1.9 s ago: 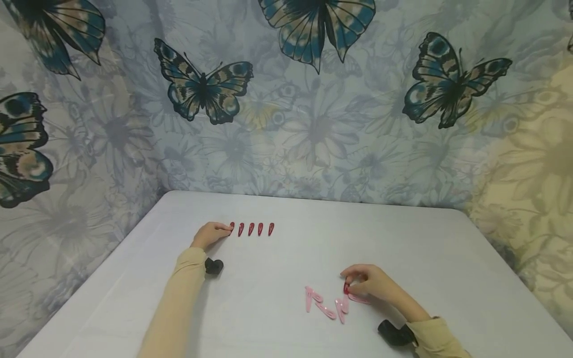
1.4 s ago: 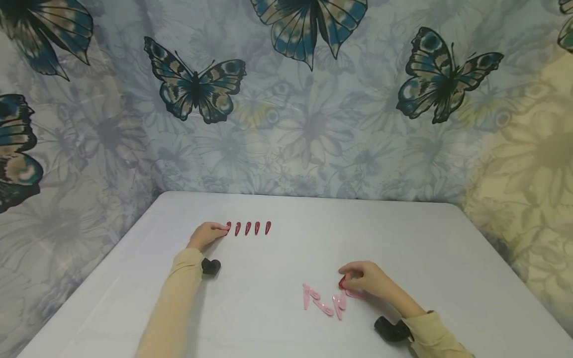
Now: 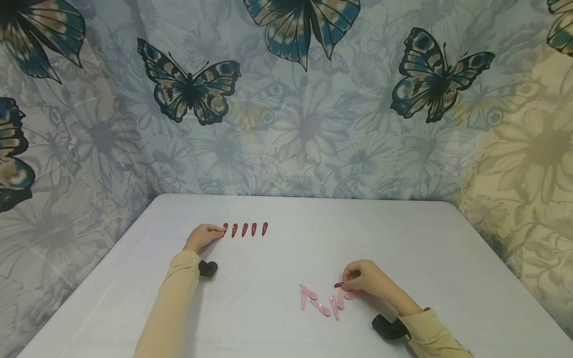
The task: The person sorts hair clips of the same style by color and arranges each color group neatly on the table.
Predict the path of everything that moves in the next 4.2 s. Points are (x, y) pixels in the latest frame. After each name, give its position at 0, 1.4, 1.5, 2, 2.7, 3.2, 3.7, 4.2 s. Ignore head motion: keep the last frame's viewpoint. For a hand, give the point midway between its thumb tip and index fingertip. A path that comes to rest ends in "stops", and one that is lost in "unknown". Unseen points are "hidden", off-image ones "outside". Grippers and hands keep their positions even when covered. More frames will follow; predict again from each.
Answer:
red snap hair clip: (339, 284) (342, 277) (342, 276) (342, 275) (342, 274) (340, 271) (329, 253) (311, 235)
right hand: (351, 287) (349, 275) (348, 275) (350, 277) (350, 274) (348, 271) (336, 252) (318, 236)

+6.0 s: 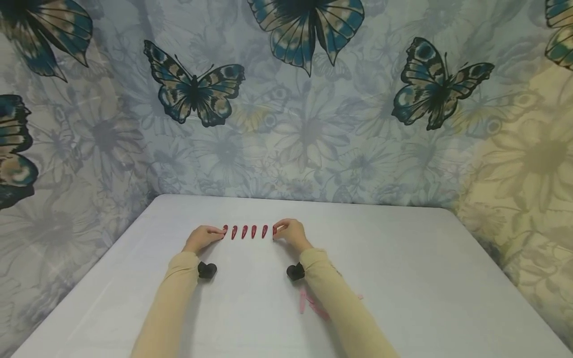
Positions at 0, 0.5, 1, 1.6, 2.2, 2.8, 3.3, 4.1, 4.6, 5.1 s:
left hand: (230, 236) (230, 235) (232, 234) (230, 234) (232, 232) (230, 229) (255, 239) (310, 286) (315, 296) (315, 299)
right hand: (281, 233) (282, 232) (282, 232) (283, 229) (295, 223) (318, 235) (331, 257) (328, 284) (322, 300) (324, 301)

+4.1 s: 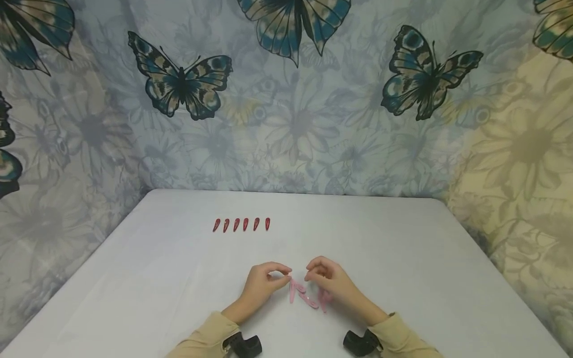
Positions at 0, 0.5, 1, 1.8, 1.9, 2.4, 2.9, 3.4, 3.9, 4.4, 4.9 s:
left hand: (299, 276) (304, 287) (304, 289) (303, 290) (303, 289) (302, 291) (302, 289) (302, 287) (301, 293) (302, 290) (301, 287)
right hand: (316, 274) (310, 290) (313, 291) (318, 285) (318, 286) (316, 285) (316, 294) stops

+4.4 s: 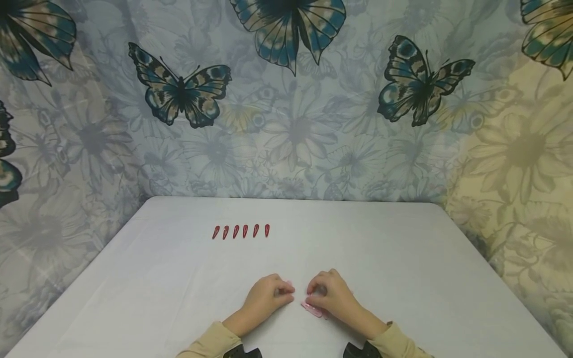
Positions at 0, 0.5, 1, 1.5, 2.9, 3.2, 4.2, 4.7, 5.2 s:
pink snap hair clip: (289, 288) (289, 288) (291, 290) (291, 289) (226, 260) (215, 257) (207, 254) stops
left hand: (301, 296) (301, 293) (302, 295) (300, 290) (236, 255) (224, 252) (213, 255) stops

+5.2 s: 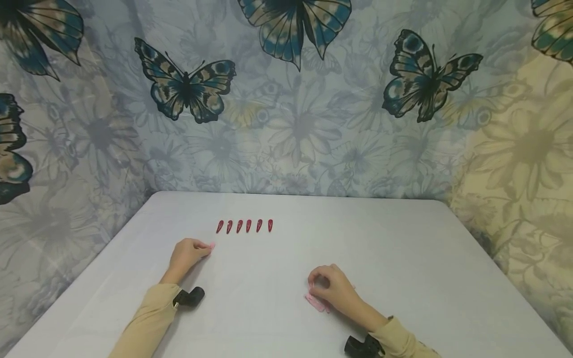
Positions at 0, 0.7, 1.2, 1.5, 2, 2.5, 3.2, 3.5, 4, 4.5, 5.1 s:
pink snap hair clip: (312, 289) (311, 292) (310, 291) (309, 287) (310, 286) (310, 284) (311, 280) (309, 274) (299, 265) (280, 256) (257, 254)
right hand: (318, 289) (317, 290) (315, 288) (314, 288) (315, 288) (316, 285) (316, 279) (315, 272) (304, 265) (285, 256) (263, 253)

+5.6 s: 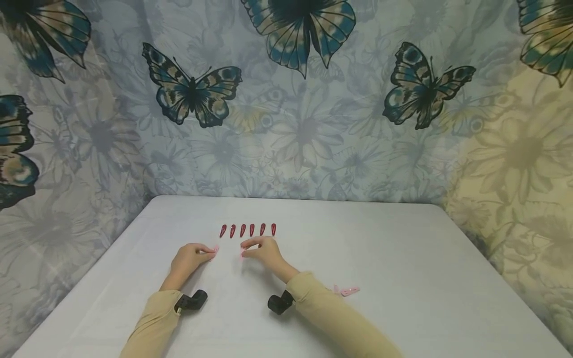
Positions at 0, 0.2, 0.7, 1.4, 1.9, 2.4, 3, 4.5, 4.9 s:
pink snap hair clip: (243, 254) (237, 253) (229, 252) stops
right hand: (248, 251) (243, 250) (236, 248) (234, 249) (235, 251) (234, 249) (237, 245) (310, 261) (339, 280)

